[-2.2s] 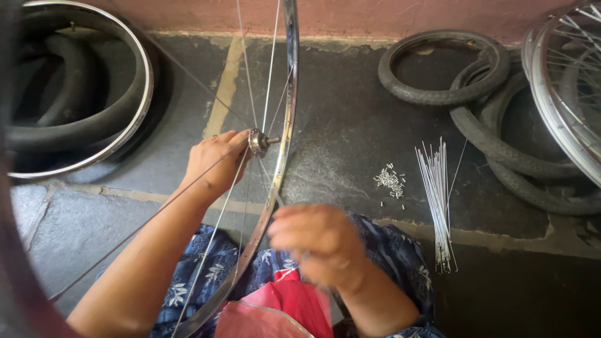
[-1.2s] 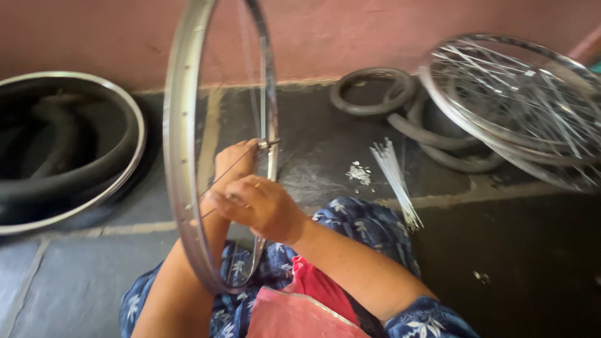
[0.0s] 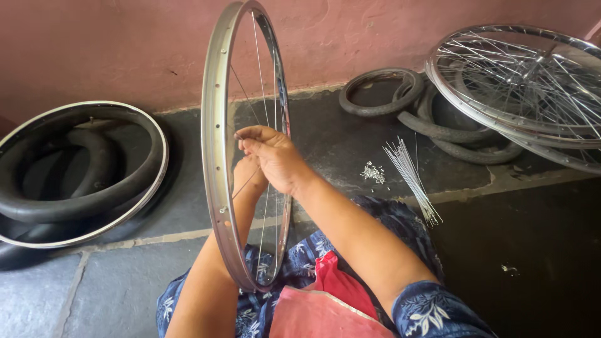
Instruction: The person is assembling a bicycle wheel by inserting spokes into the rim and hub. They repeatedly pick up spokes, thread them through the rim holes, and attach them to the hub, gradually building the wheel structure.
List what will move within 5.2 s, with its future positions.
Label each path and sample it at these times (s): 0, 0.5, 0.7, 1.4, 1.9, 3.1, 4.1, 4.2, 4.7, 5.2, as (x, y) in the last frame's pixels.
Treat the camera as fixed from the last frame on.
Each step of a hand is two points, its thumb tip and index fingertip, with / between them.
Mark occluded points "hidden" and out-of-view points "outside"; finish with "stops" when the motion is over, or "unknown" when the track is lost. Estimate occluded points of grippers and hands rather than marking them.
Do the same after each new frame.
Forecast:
partly laced silver bicycle wheel: (247, 148) (257, 147) (266, 148) (270, 157) (256, 157) (254, 162) (243, 164) (242, 165) (242, 158) (249, 153)
left hand: (275, 154)/(270, 151) (210, 110)/(201, 94) (257, 150)/(264, 128) (252, 244)/(258, 208) (238, 247)/(243, 211) (244, 252)/(248, 213) (238, 255)/(241, 215) (239, 255)/(240, 215) (234, 256)/(232, 232) (246, 255)/(241, 217)
right hand: (245, 144)/(239, 137) (247, 149)/(246, 141) (261, 149)/(259, 140) (324, 178)/(300, 163) (371, 206)/(375, 161) (417, 204)/(433, 186) (402, 217)/(409, 191) (403, 216)/(411, 190) (400, 186)/(407, 177) (391, 194)/(398, 192)

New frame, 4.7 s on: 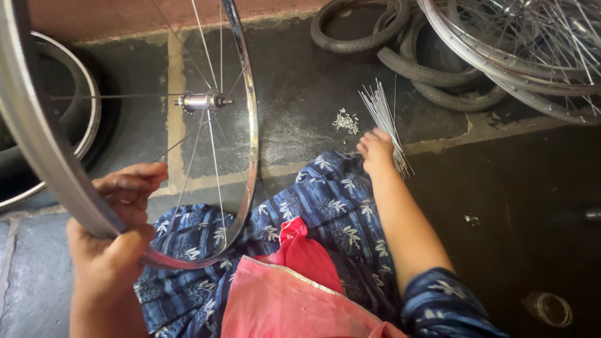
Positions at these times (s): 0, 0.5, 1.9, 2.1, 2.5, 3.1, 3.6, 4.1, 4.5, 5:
partly laced silver bicycle wheel: (141, 101) (154, 94) (217, 102) (221, 104) (216, 111) (206, 131) (209, 127) (205, 134) stops
small metal spoke nipple: hidden hidden hidden hidden hidden (330, 178) (276, 193) hidden hidden hidden
left hand: (145, 228)/(137, 201) (162, 226)/(148, 182) (251, 160)/(260, 157) (256, 166)/(261, 159) (263, 195)/(267, 191) (257, 187)/(266, 184) (261, 183)/(269, 181) (262, 177)/(268, 172) stops
right hand: (365, 132)/(373, 121) (356, 140)/(364, 138) (265, 248)/(263, 246) (267, 249)/(265, 247) (277, 261)/(274, 257) (336, 180)/(331, 175) (283, 194)/(281, 189) (264, 194)/(261, 189) stops

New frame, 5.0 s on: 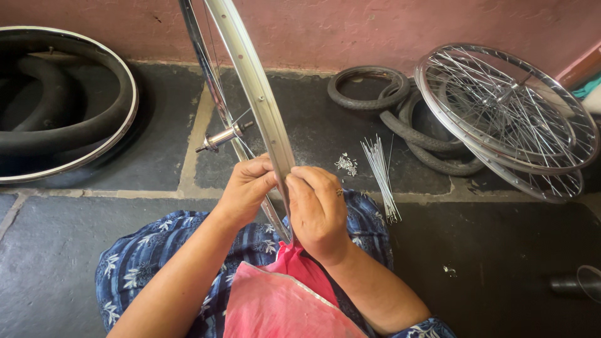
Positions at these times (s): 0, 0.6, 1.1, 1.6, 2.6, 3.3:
left hand: (280, 175)/(287, 173) (282, 177)/(290, 175) (278, 179)/(286, 175) (271, 189)/(279, 182) (272, 186)/(284, 187) (270, 189)/(282, 190)
right hand: (290, 180)/(289, 173) (296, 196)/(290, 182) (295, 204)/(288, 185) (275, 242)/(297, 207) (275, 239)/(295, 203) (298, 244)/(295, 220)

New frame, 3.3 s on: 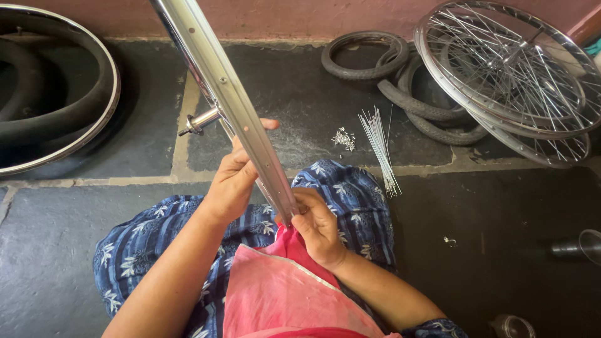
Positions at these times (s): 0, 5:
partly laced silver bicycle wheel: (228, 105) (218, 38)
left hand: (262, 163)/(276, 164) outside
right hand: (297, 219)/(291, 195) (437, 183)/(444, 181)

